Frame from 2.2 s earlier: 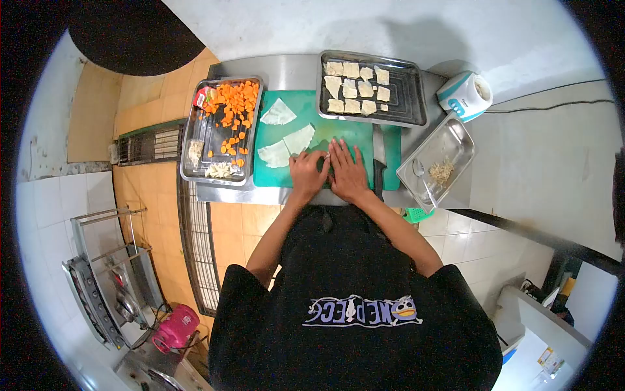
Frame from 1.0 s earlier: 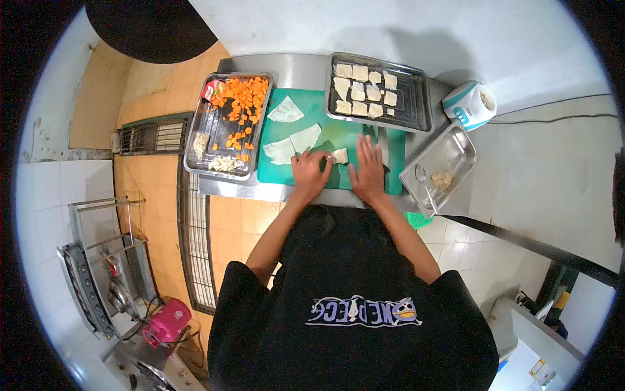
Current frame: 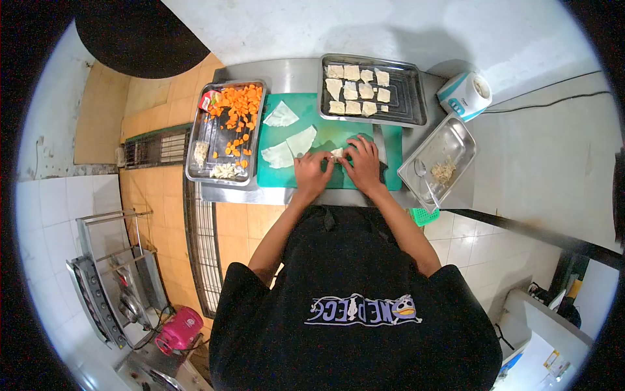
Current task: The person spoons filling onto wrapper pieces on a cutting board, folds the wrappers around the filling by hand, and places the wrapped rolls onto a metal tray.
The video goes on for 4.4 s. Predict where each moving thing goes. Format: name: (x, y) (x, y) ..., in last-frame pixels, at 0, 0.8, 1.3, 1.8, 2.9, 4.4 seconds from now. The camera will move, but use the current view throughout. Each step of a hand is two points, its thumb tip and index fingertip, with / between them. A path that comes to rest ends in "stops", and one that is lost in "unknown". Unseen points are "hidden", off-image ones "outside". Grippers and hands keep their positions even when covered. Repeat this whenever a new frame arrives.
left hand: (331, 160)/(330, 157) (339, 163)/(337, 157) (337, 161)/(331, 147) (334, 162)/(333, 147) (335, 163)/(333, 150) (350, 170)/(346, 149)

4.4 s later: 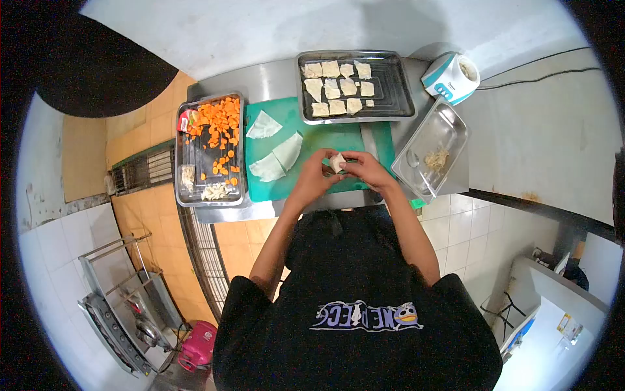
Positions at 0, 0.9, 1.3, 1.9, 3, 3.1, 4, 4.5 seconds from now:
folded wrapper roll: (337, 163) (375, 146) (374, 146) (377, 142) (373, 103) stops
tiny wrapper scrap: (369, 103) (372, 102) (371, 103) (378, 78) (374, 66) stops
left hand: (343, 176)/(335, 154) (368, 107)/(369, 99) (370, 107)/(367, 100) (382, 78)/(373, 76) (346, 101)/(344, 97) (344, 110)/(342, 106) (343, 127)/(341, 123) (329, 138)/(331, 134)
right hand: (339, 165)/(334, 157) (381, 147)/(373, 140) (381, 148)/(370, 142) (385, 143)/(374, 137) (377, 107)/(373, 97) (375, 104)/(371, 95) (374, 106)/(368, 98) (389, 115)/(389, 109)

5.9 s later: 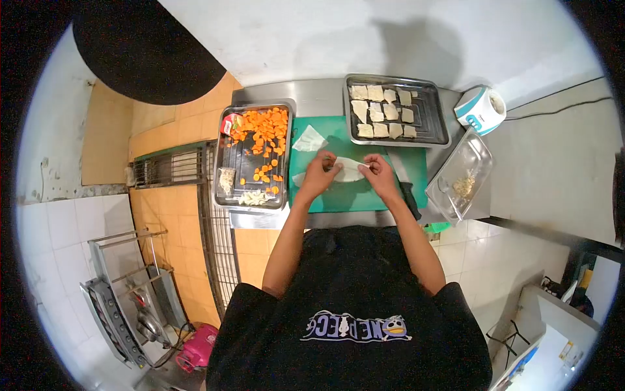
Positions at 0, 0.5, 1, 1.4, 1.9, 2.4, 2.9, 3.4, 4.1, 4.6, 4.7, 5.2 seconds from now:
triangular wrapper piece: (348, 170) (370, 174) (368, 177) (371, 172) (374, 175) stops
metal spoon: (447, 195) (447, 195) (447, 195) (447, 195) (444, 188) (458, 198) (458, 179) (467, 186) (454, 212) (453, 198) (452, 202) (454, 211)
left hand: (341, 166)/(336, 161) (364, 179)/(365, 164) (360, 186)/(364, 166) (360, 190)/(370, 179) (362, 197)/(375, 182) (432, 198)/(427, 186) (429, 195)/(422, 187) stops
right hand: (358, 167)/(362, 160) (380, 176)/(376, 171) (377, 180)/(375, 173) (378, 181)/(377, 173) (449, 185)/(452, 182) (467, 195)/(468, 195) (476, 183)/(474, 180) (483, 197)/(482, 193) (467, 217)/(468, 213) (475, 198)/(470, 197) (472, 204)/(468, 201) (470, 210)/(467, 210)

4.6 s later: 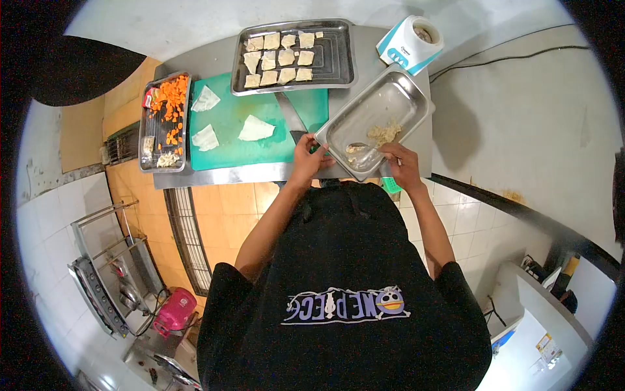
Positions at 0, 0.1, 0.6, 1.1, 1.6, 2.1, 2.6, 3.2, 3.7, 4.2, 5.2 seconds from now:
metal spoon: (367, 150) (366, 154) (368, 165) (372, 155) (367, 159) (366, 158) (346, 140) (275, 129) (272, 128) stops
left hand: (326, 145)/(320, 138) (326, 144)/(320, 138) (326, 144)/(319, 138) (325, 143)/(319, 137) (326, 144)/(320, 138) (326, 144)/(318, 138) (290, 145)/(281, 134) (264, 140)/(251, 119) (259, 133)/(253, 121) stops
right hand: (387, 148)/(383, 148) (383, 155)/(380, 152) (378, 163)/(375, 164) (396, 149)/(386, 154) (373, 154)/(374, 154) (381, 153)/(379, 157) (378, 130)/(367, 136) (293, 120)/(286, 127) (287, 120)/(282, 124) (285, 121)/(279, 127) (282, 125)/(277, 127)

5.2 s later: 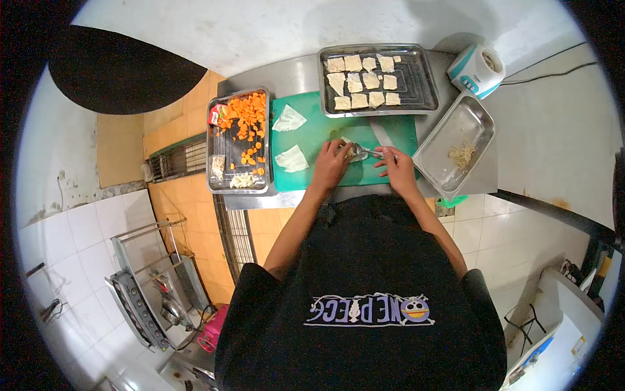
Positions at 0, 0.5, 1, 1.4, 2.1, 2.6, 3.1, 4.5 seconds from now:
right hand: (384, 148)/(375, 150) (383, 147)/(375, 149) (382, 147)/(375, 148) (382, 146)/(374, 148) (388, 144)/(382, 144) (390, 147)/(383, 146) (384, 151)/(379, 148) (396, 143)/(385, 147)

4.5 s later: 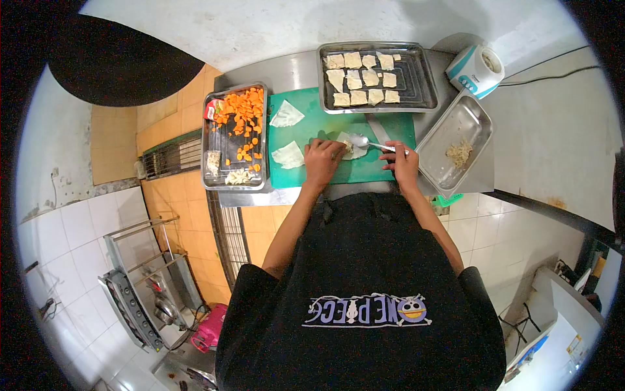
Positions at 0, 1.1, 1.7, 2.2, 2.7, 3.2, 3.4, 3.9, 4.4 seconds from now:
metal spoon: (374, 145) (366, 144) (368, 147) (367, 143) (373, 145) (367, 153) (366, 156) (359, 150) (360, 149)
right hand: (395, 141)/(384, 144) (388, 142)/(379, 142) (390, 146)/(382, 145) (390, 140)/(381, 142) (394, 139)/(386, 142) (384, 153)/(381, 151) (382, 165)/(376, 158) (373, 160)/(366, 151) (371, 162)/(365, 153)

